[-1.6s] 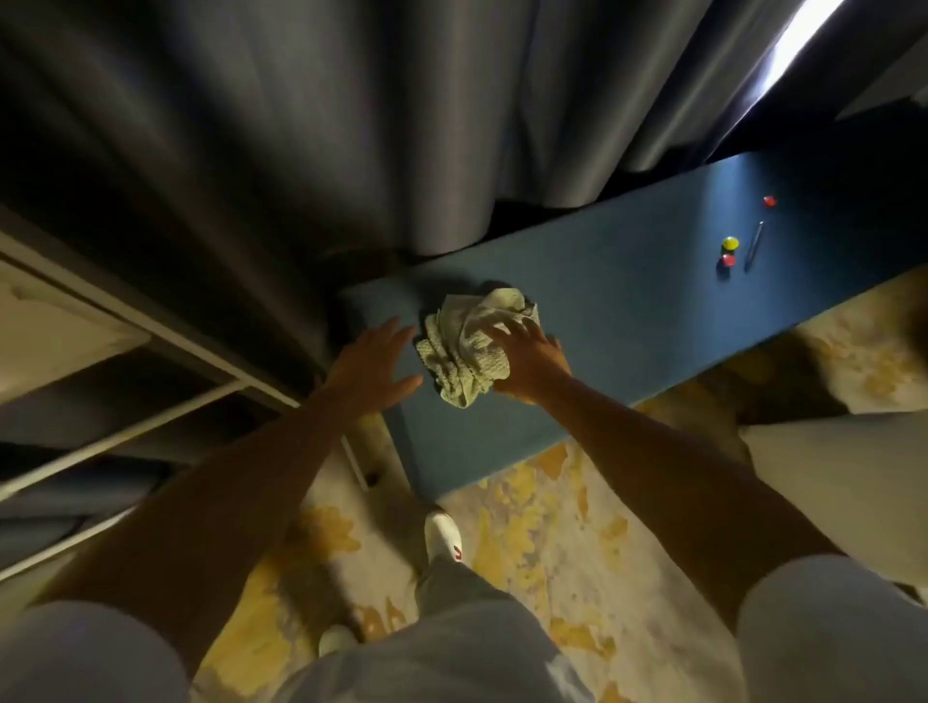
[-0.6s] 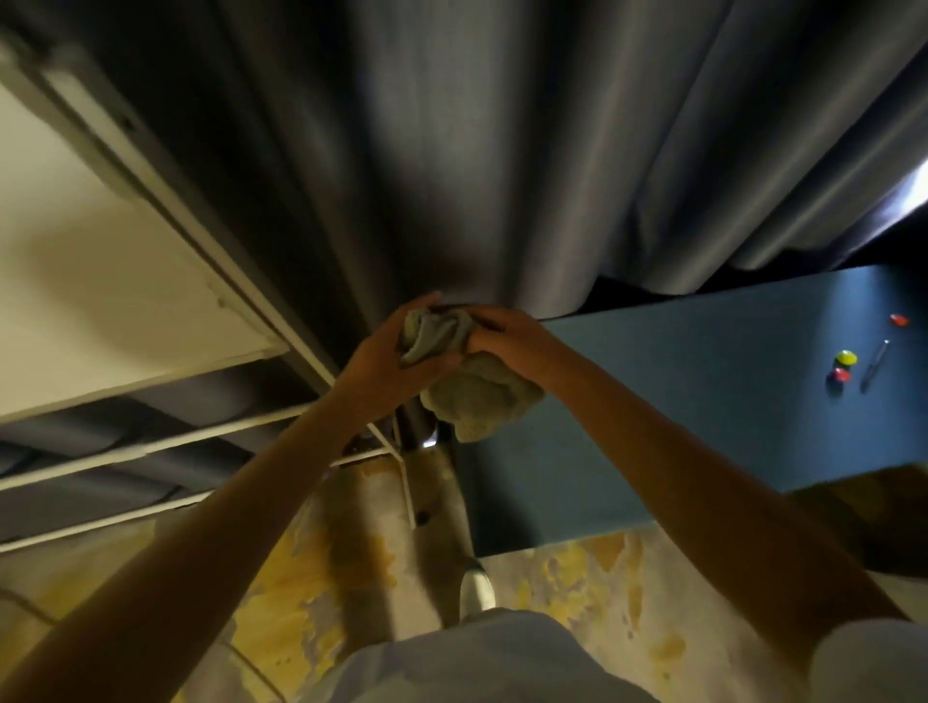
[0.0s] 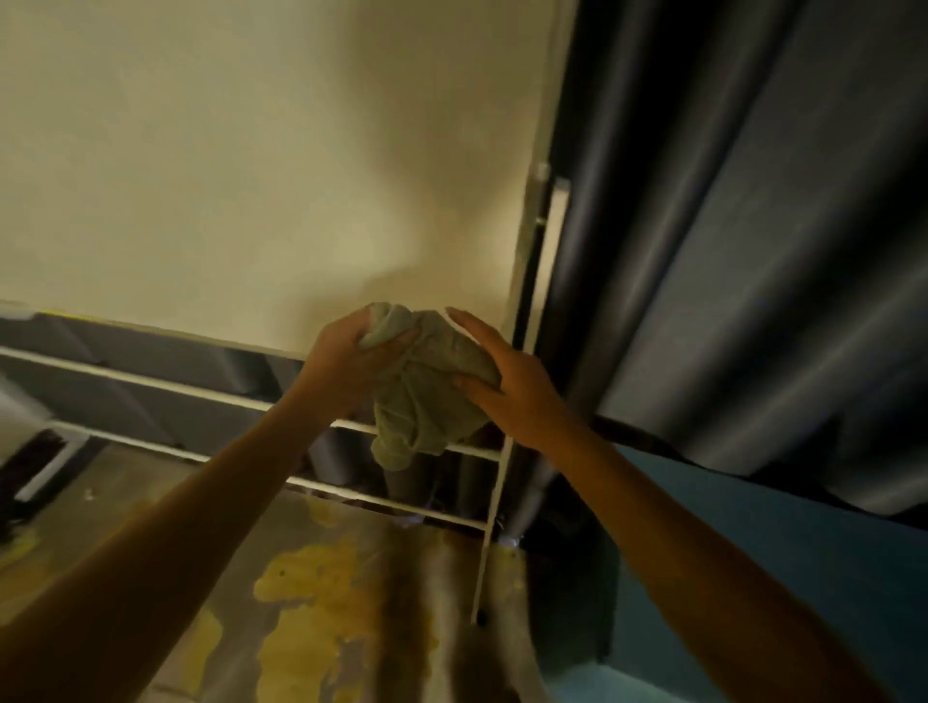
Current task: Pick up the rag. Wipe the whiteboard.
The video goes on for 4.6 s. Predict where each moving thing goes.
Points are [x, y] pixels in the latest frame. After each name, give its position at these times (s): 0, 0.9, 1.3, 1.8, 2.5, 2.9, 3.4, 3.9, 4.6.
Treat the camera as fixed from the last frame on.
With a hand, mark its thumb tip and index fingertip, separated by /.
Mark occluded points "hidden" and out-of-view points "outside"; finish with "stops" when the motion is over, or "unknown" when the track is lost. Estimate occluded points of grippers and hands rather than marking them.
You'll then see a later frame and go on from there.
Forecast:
light green rag: [423, 381] outside outside outside outside outside outside outside outside
left hand: [402, 334]/[403, 339] outside outside outside outside outside outside outside outside
right hand: [450, 369]/[450, 306] outside outside outside outside outside outside outside outside

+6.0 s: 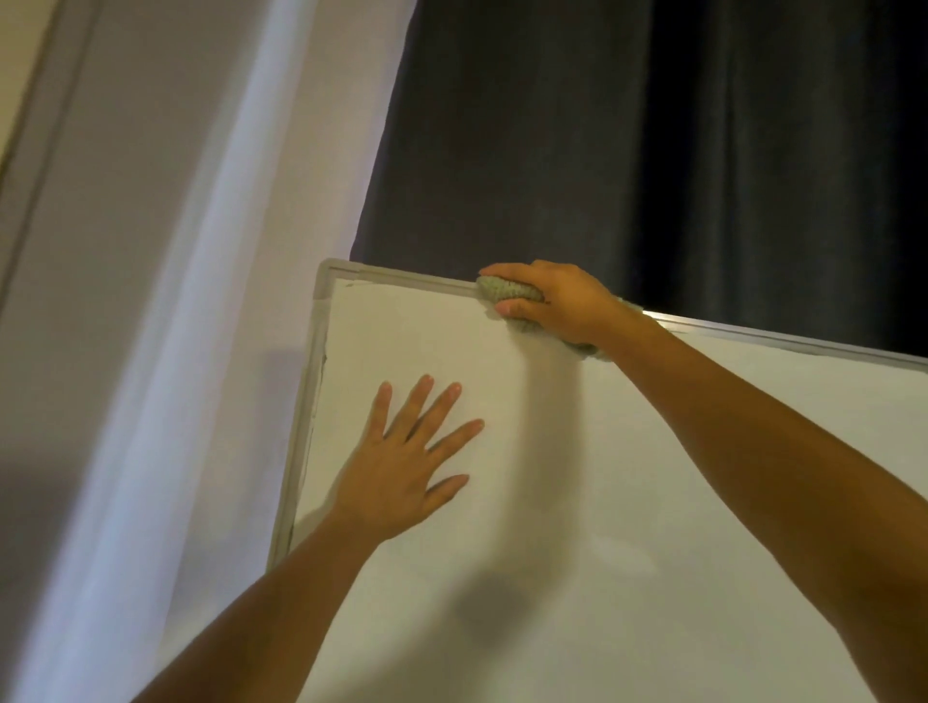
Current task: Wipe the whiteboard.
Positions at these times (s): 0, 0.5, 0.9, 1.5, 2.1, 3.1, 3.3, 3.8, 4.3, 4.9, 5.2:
light green rag: [519, 300] [688, 327] [576, 298] [686, 320] [915, 365] outside outside [912, 380] outside outside outside
left hand: [463, 472]/[471, 411] [485, 471]/[492, 412] [669, 492]/[662, 423] [661, 489]/[672, 427] [674, 489]/[678, 427] [846, 502]/[849, 443] [880, 504]/[856, 449] outside outside outside outside
right hand: [501, 301]/[488, 269] [667, 332]/[648, 297] [554, 297]/[534, 264] [663, 324]/[646, 292] [887, 365]/[867, 334] outside/[900, 349] [926, 375]/[898, 346] [903, 381]/[876, 354] outside outside outside

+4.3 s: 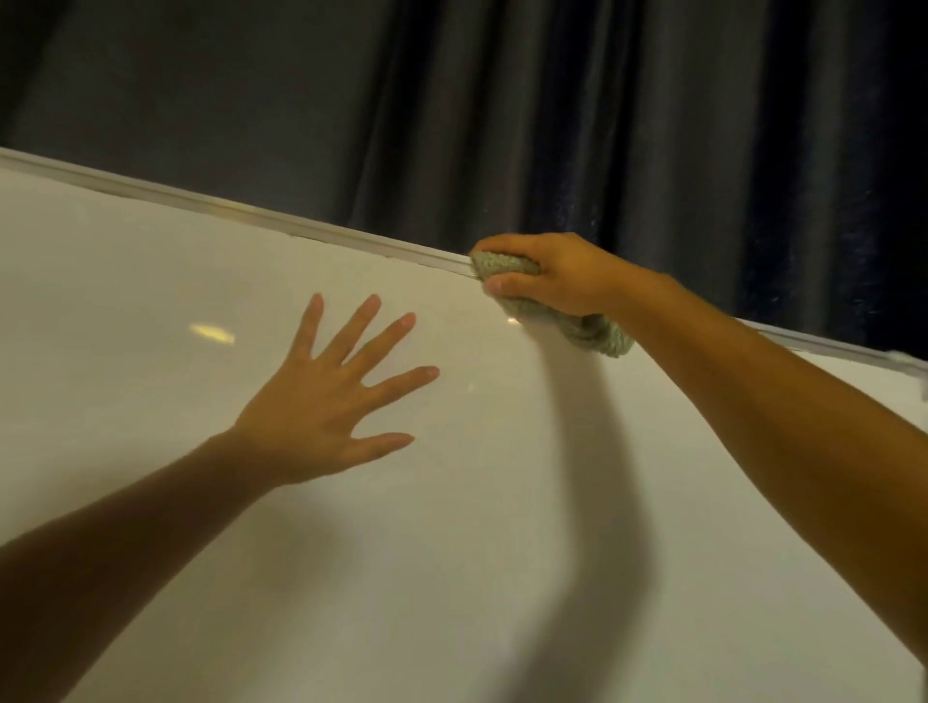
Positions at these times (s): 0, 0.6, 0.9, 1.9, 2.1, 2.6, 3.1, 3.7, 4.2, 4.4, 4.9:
light green rag: [534, 293] [543, 266] [486, 255] [877, 365] [863, 363] [889, 374] [888, 371] [865, 366] [865, 388] [873, 464] [849, 611]
left hand: [408, 432]/[430, 354] [545, 488]/[545, 423] [655, 511]/[667, 423] [647, 497]/[673, 425] [690, 496]/[671, 424] [769, 481]/[774, 415] [802, 492]/[799, 429] [811, 495]/[811, 428] [808, 496]/[813, 428] [810, 498]/[815, 429] [810, 563]/[785, 483]
right hand: [489, 281]/[476, 247] [515, 265]/[505, 235] [452, 252]/[448, 224] [819, 351]/[816, 329] [812, 343]/[793, 326] [844, 367]/[808, 332] [895, 318]/[860, 336] [890, 350]/[884, 338] [896, 380]/[897, 353] [892, 445]/[906, 415] [847, 596]/[849, 558]

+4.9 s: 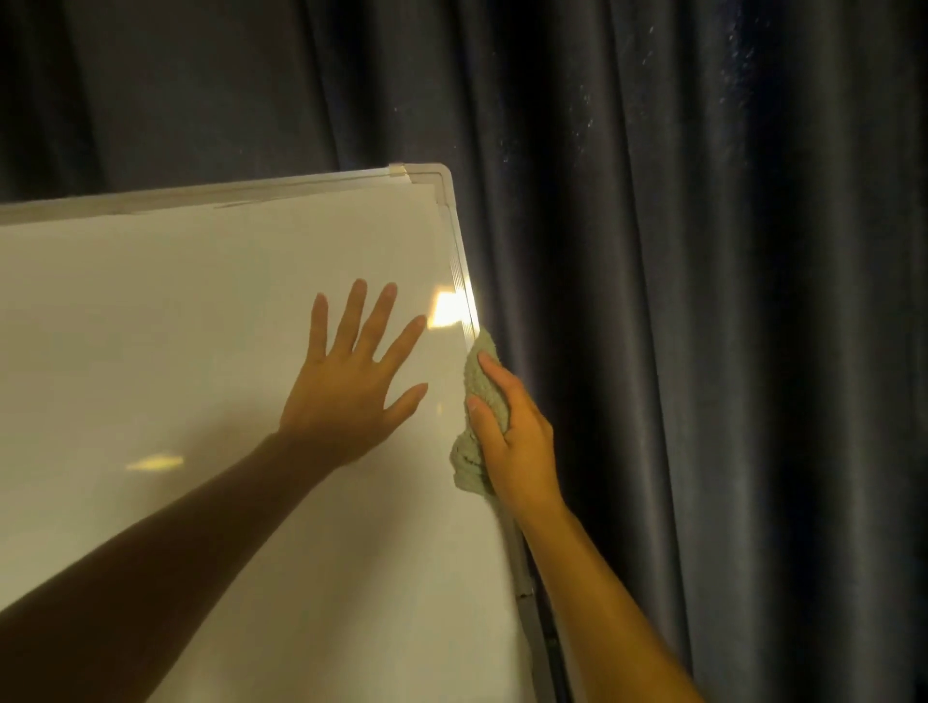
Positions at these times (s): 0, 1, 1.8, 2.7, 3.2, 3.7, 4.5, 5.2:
light green rag: [480, 413] [575, 513] [564, 581] [601, 537] [583, 644] outside outside outside
left hand: [430, 384]/[416, 310] [539, 485]/[532, 414] [526, 510]/[511, 437] [543, 504]/[531, 436] [502, 505]/[502, 441] [521, 543]/[508, 470] [519, 583]/[515, 497] [518, 599]/[513, 507]
right hand: [474, 401]/[484, 362] [589, 514]/[586, 465] [587, 615]/[588, 575] [613, 559]/[620, 512] [596, 672]/[586, 637] outside/[607, 695] outside outside

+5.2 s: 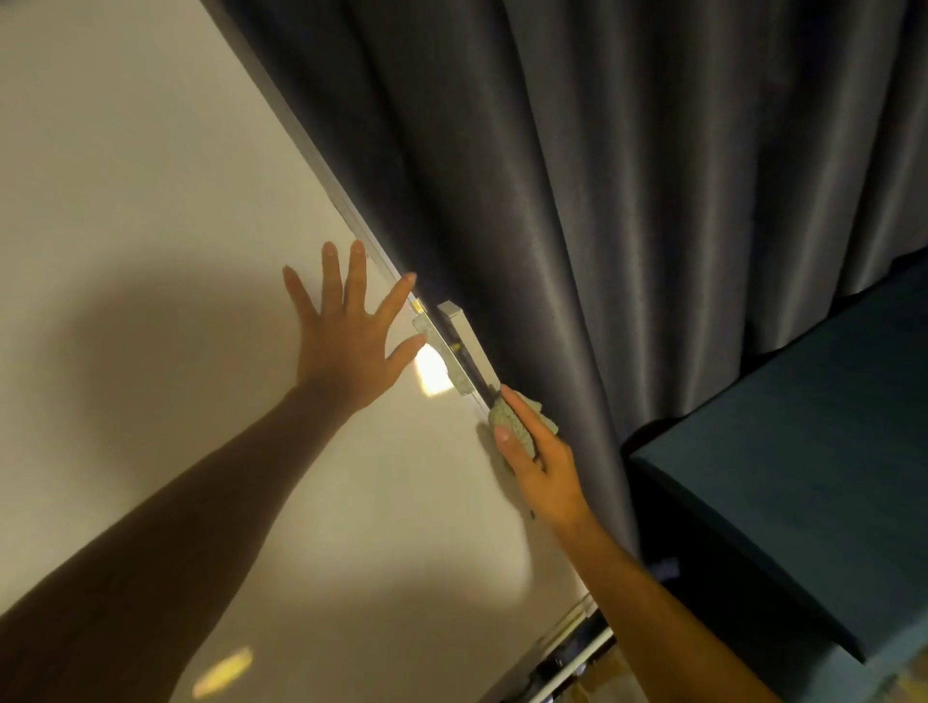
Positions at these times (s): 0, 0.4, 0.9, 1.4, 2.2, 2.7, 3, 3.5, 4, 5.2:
light green rag: [519, 425] [498, 406] [499, 406] [566, 498] [576, 533] [599, 563] [598, 581] [554, 642] [513, 672] outside
left hand: [421, 332]/[396, 257] [425, 337]/[400, 264] [426, 335]/[399, 262] [434, 340]/[407, 266] [464, 519]/[445, 431] [469, 502]/[449, 423] [464, 503]/[444, 429] [438, 576]/[439, 485] outside/[420, 627] outside
right hand: [506, 430]/[511, 396] [478, 409]/[478, 384] [488, 419]/[489, 383] [548, 525]/[545, 482] [564, 543]/[560, 505] [581, 565]/[585, 528] [587, 570]/[605, 541] [547, 636]/[582, 618] [501, 670]/[537, 653] outside

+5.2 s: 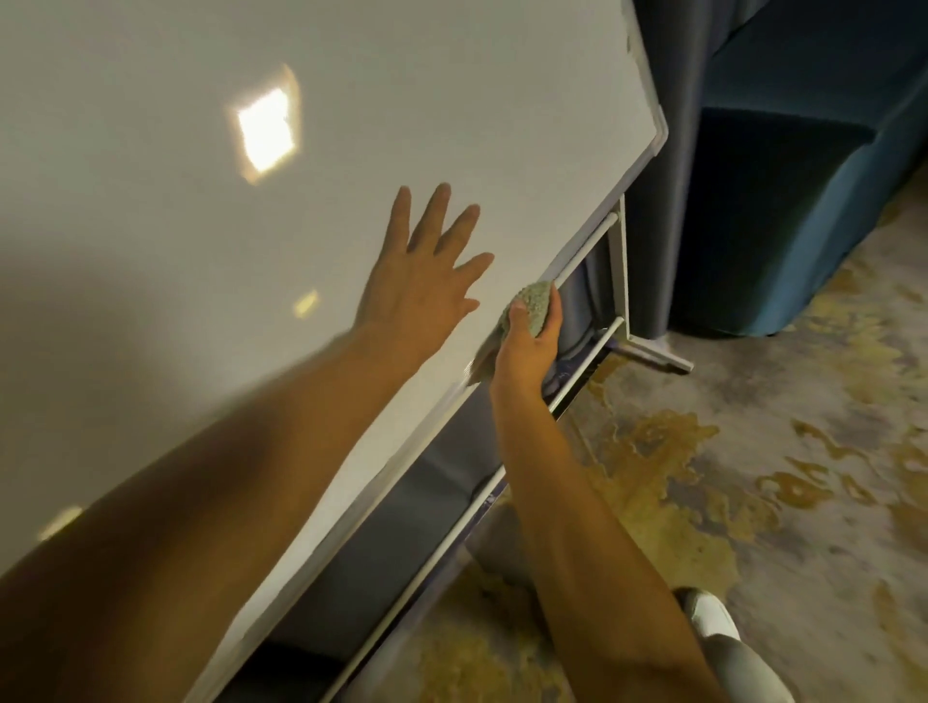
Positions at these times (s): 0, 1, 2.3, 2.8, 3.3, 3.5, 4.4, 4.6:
light green rag: [525, 313] [421, 474] outside outside outside outside outside outside
left hand: [484, 301]/[498, 233] [337, 500]/[348, 408] outside outside outside outside outside outside
right hand: [518, 307]/[548, 292] [413, 471]/[436, 444] outside outside outside outside outside outside

